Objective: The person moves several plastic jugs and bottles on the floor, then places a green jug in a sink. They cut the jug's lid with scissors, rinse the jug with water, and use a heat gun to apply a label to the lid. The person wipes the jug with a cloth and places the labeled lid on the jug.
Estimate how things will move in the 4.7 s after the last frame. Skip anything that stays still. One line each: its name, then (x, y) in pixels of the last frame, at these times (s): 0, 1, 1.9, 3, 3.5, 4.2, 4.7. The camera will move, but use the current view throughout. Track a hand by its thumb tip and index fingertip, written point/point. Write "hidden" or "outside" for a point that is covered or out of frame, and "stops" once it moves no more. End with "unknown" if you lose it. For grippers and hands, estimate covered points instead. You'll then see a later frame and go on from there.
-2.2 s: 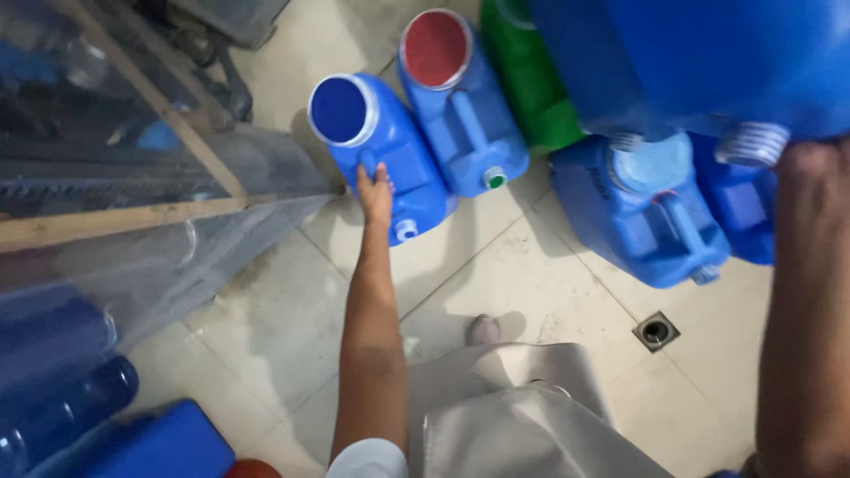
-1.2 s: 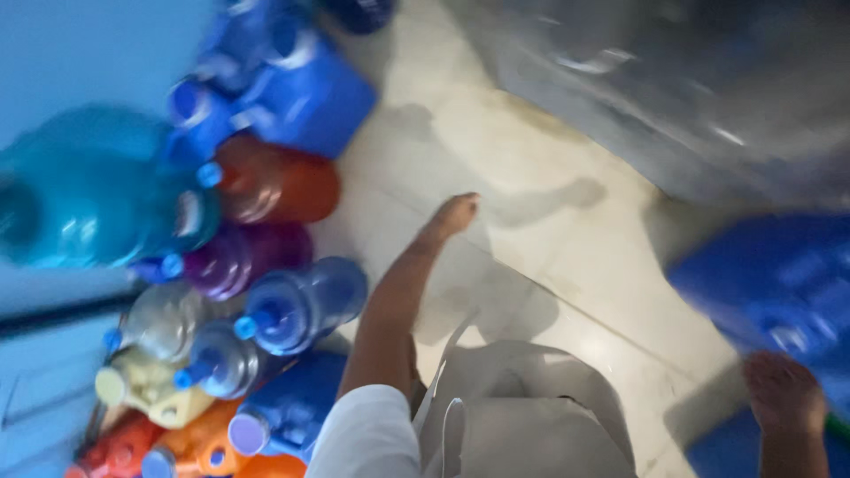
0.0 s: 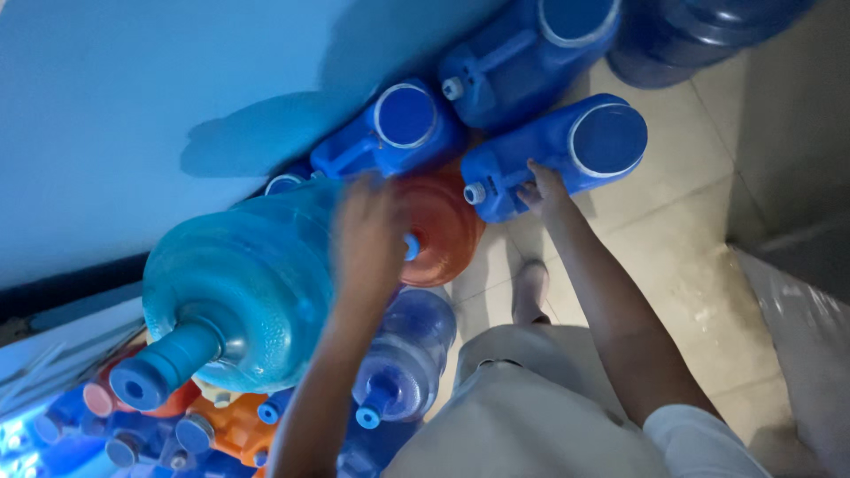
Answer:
blue jug with blue lid: (551, 157) outside outside outside stops
teal round water bottle: (246, 292) (483, 251) outside outside outside outside outside
translucent blue round water bottle: (402, 356) (402, 356) (402, 356) (402, 356) (402, 356) (402, 356) (409, 331)
translucent blue round water bottle: (302, 363) (302, 363) (302, 363) (302, 363) (302, 363) (302, 363) (315, 348)
left hand: (380, 220)/(376, 203) (452, 292)/(469, 247) outside outside outside (400, 336)/(394, 320) (299, 374)/(268, 360)
right hand: (521, 148)/(530, 151) outside outside outside outside (620, 380)/(626, 358) (402, 388)/(375, 379)

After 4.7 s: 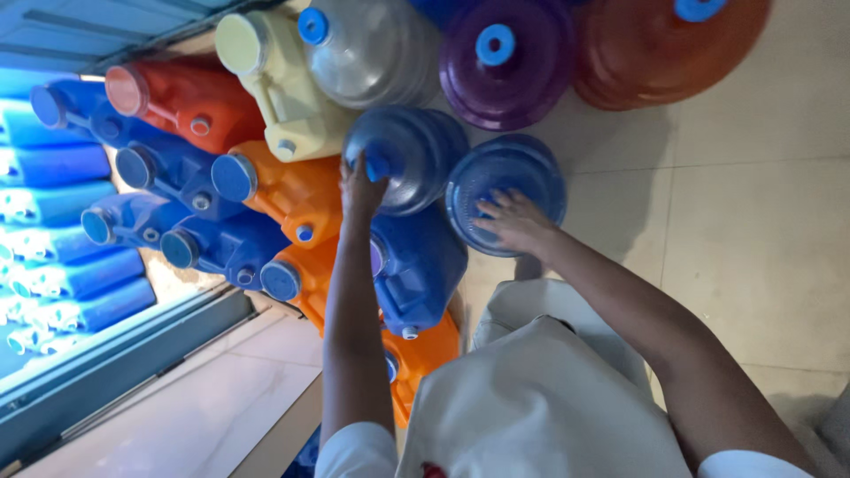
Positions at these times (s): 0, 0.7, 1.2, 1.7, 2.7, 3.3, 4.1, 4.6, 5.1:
translucent blue round water bottle: (505, 194) (693, 285) (788, 462) outside (769, 447) stops
translucent blue round water bottle: (402, 159) (552, 211) (830, 370) outside outside stops
purple round water bottle: (507, 60) (507, 60) (507, 60) (507, 60) (509, 72) (555, 134) (701, 390) stops
orange round water bottle: (671, 46) (671, 46) (671, 46) (671, 46) (651, 41) (626, 197) (620, 429) (629, 440) (629, 440)
clear round water bottle: (372, 50) (372, 50) (372, 50) (372, 50) (372, 50) (372, 50) (372, 50) (372, 50) (392, 34)
left hand: (389, 173)/(360, 138) (543, 233)/(544, 195) (830, 423)/outside outside (505, 78)/(515, 30) (552, 167)/(579, 140) (703, 441)/(735, 456) (743, 371)/(787, 369) (365, 17)/outside
right hand: (499, 243)/(471, 220) (716, 366)/(750, 351) outside outside (639, 70)/(691, 17) (641, 296)/(666, 294) outside outside (702, 199)/(730, 181)

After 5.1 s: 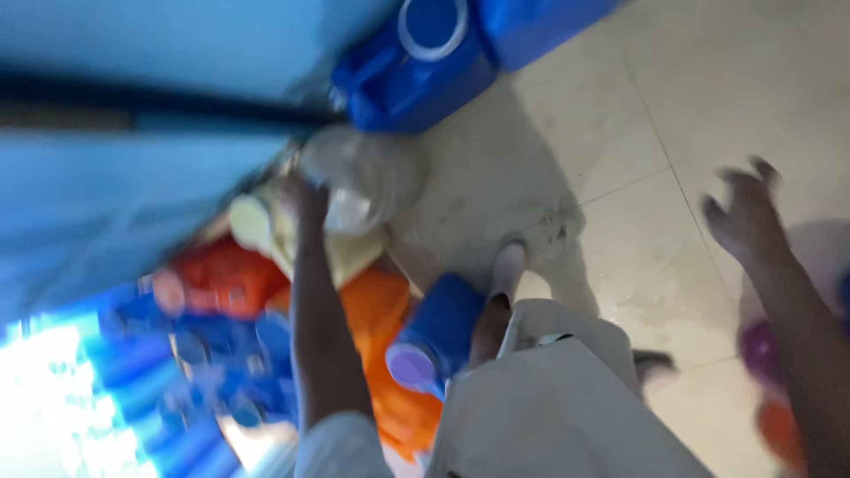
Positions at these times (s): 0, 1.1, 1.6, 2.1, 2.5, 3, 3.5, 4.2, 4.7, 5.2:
orange round water bottle: (780, 432) (780, 432) outside outside outside outside outside outside hidden hidden
clear round water bottle: (361, 177) outside outside outside hidden hidden hidden hidden hidden hidden
left hand: (335, 174)/(289, 148) outside outside outside outside outside outside unknown
right hand: (706, 202)/(725, 175) outside outside outside outside outside outside outside outside outside

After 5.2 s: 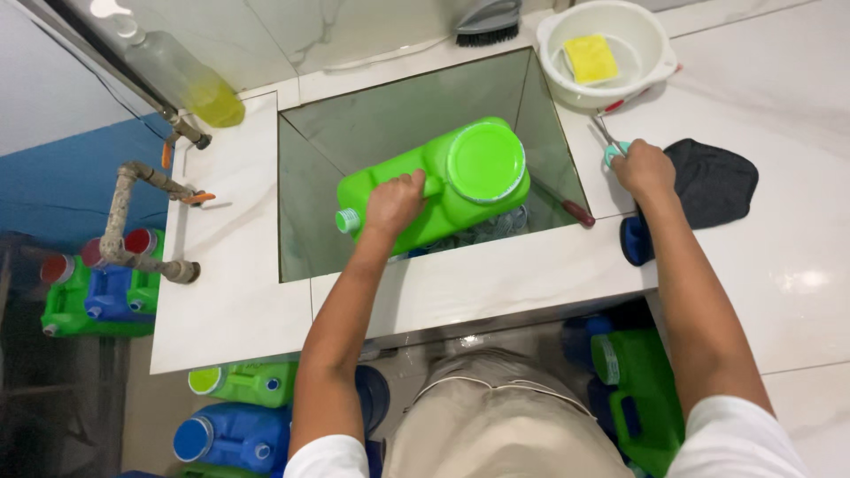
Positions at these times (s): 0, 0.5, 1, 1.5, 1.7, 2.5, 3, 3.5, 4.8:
bright green jug: (432, 190) (460, 205) (460, 204) (471, 202) (469, 199) (459, 200) (462, 181) (465, 183) (471, 171)
scissors with mint handles: (612, 143) (541, 192) (540, 172) (541, 137) (527, 141) (566, 117) (555, 116) (588, 152) (559, 36)
round green jug lid: (486, 161) (520, 190) (524, 192) (532, 190) (533, 190) (514, 182) (527, 169) (528, 166) (519, 133)
left hand: (422, 196)/(413, 184) (457, 211)/(457, 204) (466, 209)/(466, 204) (473, 203)/(473, 202) (473, 204)/(474, 203) (455, 213)/(448, 202) (460, 184)/(458, 163) (462, 179)/(462, 164) (464, 169)/(460, 165)
right hand: (613, 159)/(625, 160) (556, 174)/(541, 211) (557, 147)/(531, 172) (546, 151)/(556, 133) (540, 156)/(541, 138) (560, 127)/(569, 119) (546, 123)/(556, 123) (588, 149)/(605, 133) (554, 43)/(564, 29)

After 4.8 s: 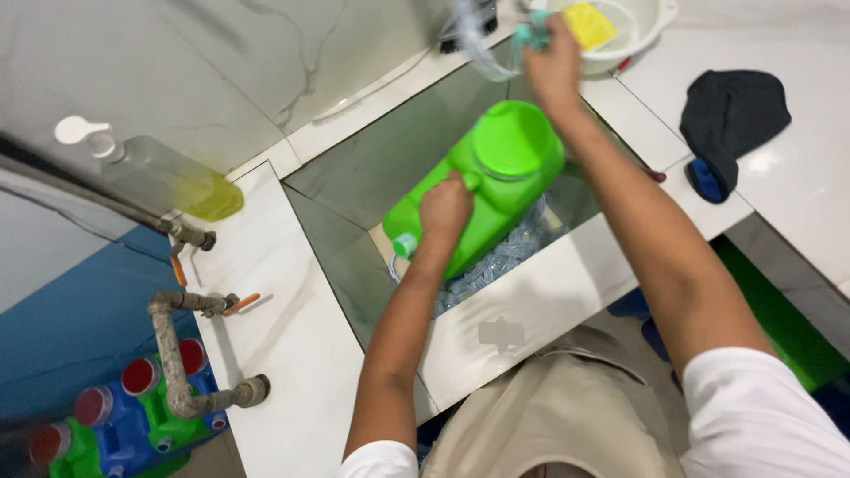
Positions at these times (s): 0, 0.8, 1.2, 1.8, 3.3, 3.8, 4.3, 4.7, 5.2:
bright green jug: (474, 190) (442, 187) (442, 185) (438, 191) (457, 175) (447, 183) (451, 176) (459, 199) (481, 180)
scissors with mint handles: (529, 32) (576, 167) (593, 155) (568, 136) (515, 166) (541, 77) (551, 139) (606, 119) (648, 113)
round green jug lid: (511, 137) (382, 133) (384, 137) (387, 146) (413, 108) (383, 134) (401, 117) (499, 130) (519, 98)
left hand: (462, 190)/(455, 187) (428, 134)/(430, 138) (429, 140)/(431, 143) (427, 153)/(430, 154) (455, 123)/(461, 128) (424, 131)/(431, 133) (444, 137)/(451, 140) (457, 201)/(434, 188) (496, 174)/(476, 169)
right hand: (522, 40)/(529, 24) (556, 165)/(559, 206) (569, 150)/(567, 194) (532, 147)/(528, 167) (510, 176)/(501, 168) (528, 112)/(521, 98) (525, 150)/(529, 153) (595, 140)/(613, 123) (473, 112)/(490, 74)

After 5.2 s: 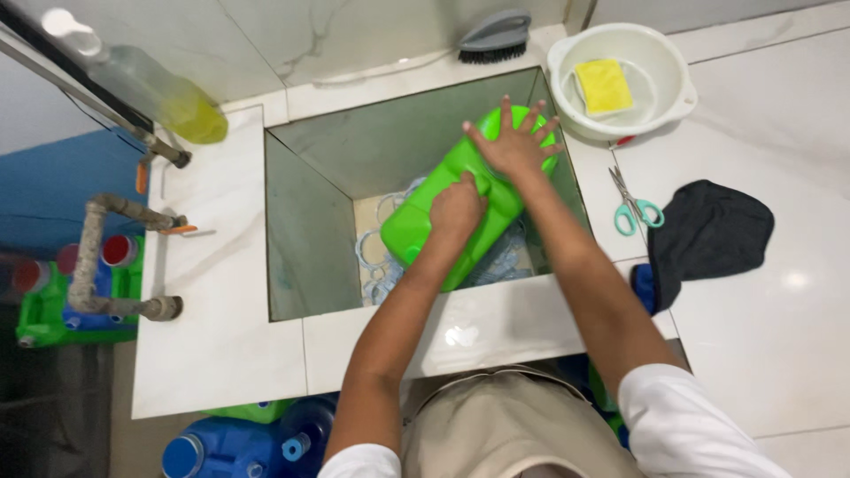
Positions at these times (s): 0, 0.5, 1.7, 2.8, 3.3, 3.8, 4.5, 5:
bright green jug: (465, 199) (456, 202) (481, 220) (454, 199) (458, 191) (453, 201) (412, 193) (398, 207)
round green jug lid: (515, 137) (515, 159) (494, 133) (659, 183) stops
yellow sponge: (602, 86) (602, 86) (602, 86) (593, 85) (495, 73) (467, 136) (416, 163) (380, 181)
left hand: (481, 199)/(465, 187) (449, 189)/(444, 177) (477, 168)/(473, 159) (465, 175)/(444, 168) (467, 181)/(447, 169) (461, 191)/(438, 183) (382, 171)/(372, 187) (338, 192)/(333, 208)
right hand: (478, 131)/(512, 98) (480, 193)/(479, 182) (481, 147)/(504, 95) (596, 100)/(605, 79) (497, 86)/(502, 70) (471, 143)/(477, 138) (394, 194)/(389, 186) (388, 196)/(381, 188)

